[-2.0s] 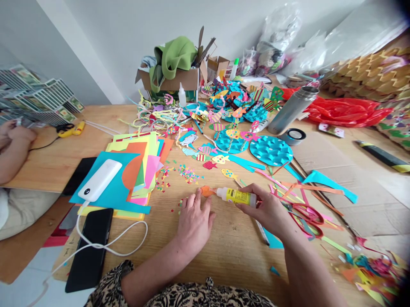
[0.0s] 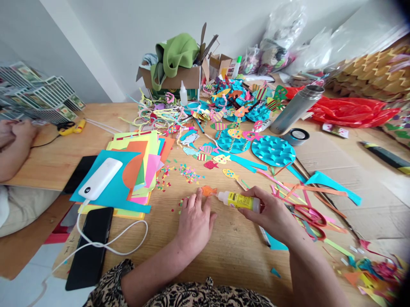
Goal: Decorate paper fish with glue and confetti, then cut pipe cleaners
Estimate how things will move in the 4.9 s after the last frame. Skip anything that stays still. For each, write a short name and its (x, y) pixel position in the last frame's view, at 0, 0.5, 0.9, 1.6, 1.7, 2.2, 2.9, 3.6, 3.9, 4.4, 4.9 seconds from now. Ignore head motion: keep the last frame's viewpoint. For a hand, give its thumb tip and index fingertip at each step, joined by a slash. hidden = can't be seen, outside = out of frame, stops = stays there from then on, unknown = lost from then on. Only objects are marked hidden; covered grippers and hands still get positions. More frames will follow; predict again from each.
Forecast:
glue bottle with yellow label: (238, 200) (239, 201) (237, 198) (238, 201) (236, 202) (237, 197) (238, 198) (234, 201) (271, 181) (264, 182) (261, 180)
right hand: (241, 208)/(241, 200) (240, 208)/(242, 200) (239, 205)/(241, 197) (239, 207)/(242, 201) (238, 209)/(241, 202) (237, 204)/(240, 197) (238, 205)/(241, 198) (236, 207)/(238, 199) (276, 185)/(278, 181) (260, 185)/(267, 181) (258, 197)/(259, 202)

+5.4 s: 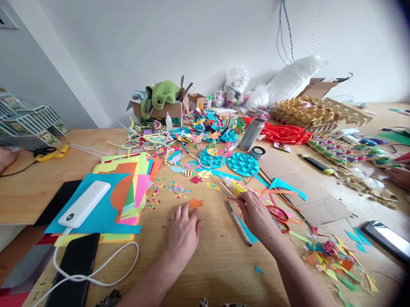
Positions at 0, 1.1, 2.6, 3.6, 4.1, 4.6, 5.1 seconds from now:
thin wooden stick: (238, 200) (221, 207) (212, 210) (217, 221) (275, 203) (281, 154) (221, 179)
left hand: (198, 220)/(199, 212) (196, 208)/(195, 212) (197, 220)/(196, 212) (199, 223)/(196, 212) (201, 225)/(195, 212) (204, 227)/(200, 209) (207, 224)/(201, 206)
right hand: (238, 199)/(238, 205) (227, 210)/(224, 209) (207, 207)/(198, 199) (212, 216)/(202, 212) (253, 186)/(241, 177) (268, 154)/(246, 153) (210, 176)/(208, 182)

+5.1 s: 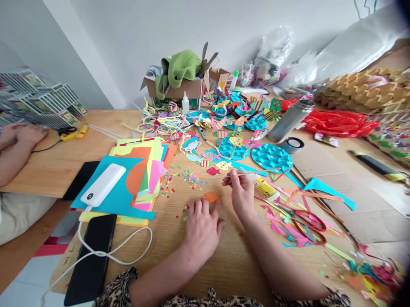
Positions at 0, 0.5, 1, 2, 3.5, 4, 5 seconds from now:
thin wooden stick: (247, 174) (238, 167) (237, 169) (225, 169) (228, 170) (234, 167) (198, 191)
right hand: (233, 170)/(230, 176) (222, 170)/(217, 175) (218, 171)/(215, 175) (213, 174)/(210, 178) (213, 175)/(212, 180) (216, 173)/(215, 179) (202, 183)/(193, 181)

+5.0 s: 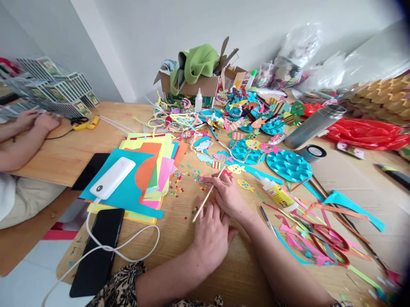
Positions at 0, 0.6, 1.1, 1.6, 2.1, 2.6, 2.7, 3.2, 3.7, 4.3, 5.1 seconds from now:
thin wooden stick: (209, 194) (234, 170) (227, 169) (239, 168) (260, 189) (262, 189) (265, 188) (269, 184) (257, 168) (229, 168) (253, 180)
left hand: (235, 228)/(224, 210) (236, 229)/(226, 205) (237, 229)/(225, 209) (236, 229)/(227, 207) (234, 229)/(231, 205) (234, 228)/(229, 205) (234, 229)/(229, 206) (234, 229)/(228, 204) (235, 229)/(232, 203) (236, 229)/(225, 206) (235, 229)/(228, 206)
right hand: (213, 185)/(204, 182) (218, 172)/(214, 183) (210, 175)/(209, 184) (223, 170)/(217, 179) (237, 193)/(232, 201) (239, 192)/(233, 201) (241, 191)/(235, 200) (246, 185)/(237, 194) (233, 170)/(226, 178) (211, 174)/(211, 183) (232, 182)/(227, 191)

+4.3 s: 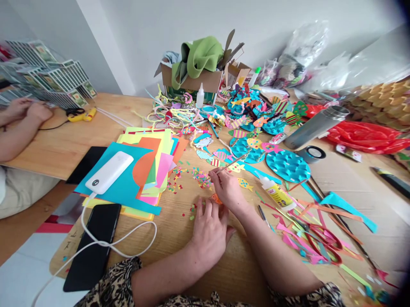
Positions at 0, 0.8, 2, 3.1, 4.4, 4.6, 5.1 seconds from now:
thin wooden stick: (229, 166) (254, 178) (252, 187) stops
right hand: (211, 171)/(210, 181) (232, 180)/(227, 189) (233, 188)/(230, 197) stops

